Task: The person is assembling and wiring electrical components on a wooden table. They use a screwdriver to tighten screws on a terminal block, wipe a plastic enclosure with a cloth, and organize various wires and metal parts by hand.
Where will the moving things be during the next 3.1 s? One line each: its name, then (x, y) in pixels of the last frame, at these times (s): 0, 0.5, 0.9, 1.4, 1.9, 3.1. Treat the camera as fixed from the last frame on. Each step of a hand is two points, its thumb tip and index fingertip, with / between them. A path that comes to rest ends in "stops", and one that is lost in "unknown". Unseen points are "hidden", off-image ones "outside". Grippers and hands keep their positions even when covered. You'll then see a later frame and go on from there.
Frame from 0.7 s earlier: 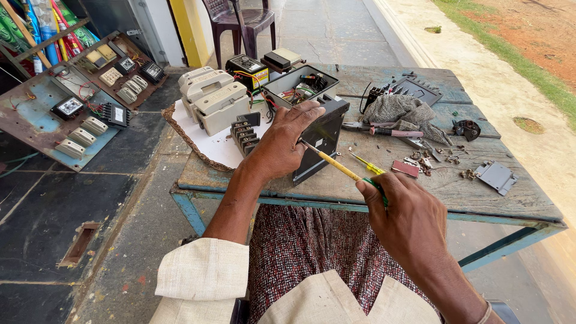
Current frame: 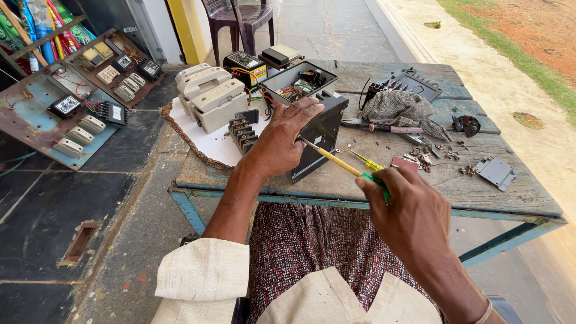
long screwdriver with green handle and yellow shaft: (352, 171) (345, 177) (348, 177) (347, 174) (348, 177) (344, 184)
left hand: (297, 143)/(323, 106) (298, 144)/(323, 106) (309, 151)/(324, 106) (307, 148)/(323, 105) (304, 145)/(322, 107) (300, 146)/(323, 111)
right hand: (364, 183)/(378, 184) (357, 185)/(363, 187) (353, 192)/(367, 182) (357, 191)/(370, 181) (356, 192)/(370, 184) (354, 189)/(356, 188)

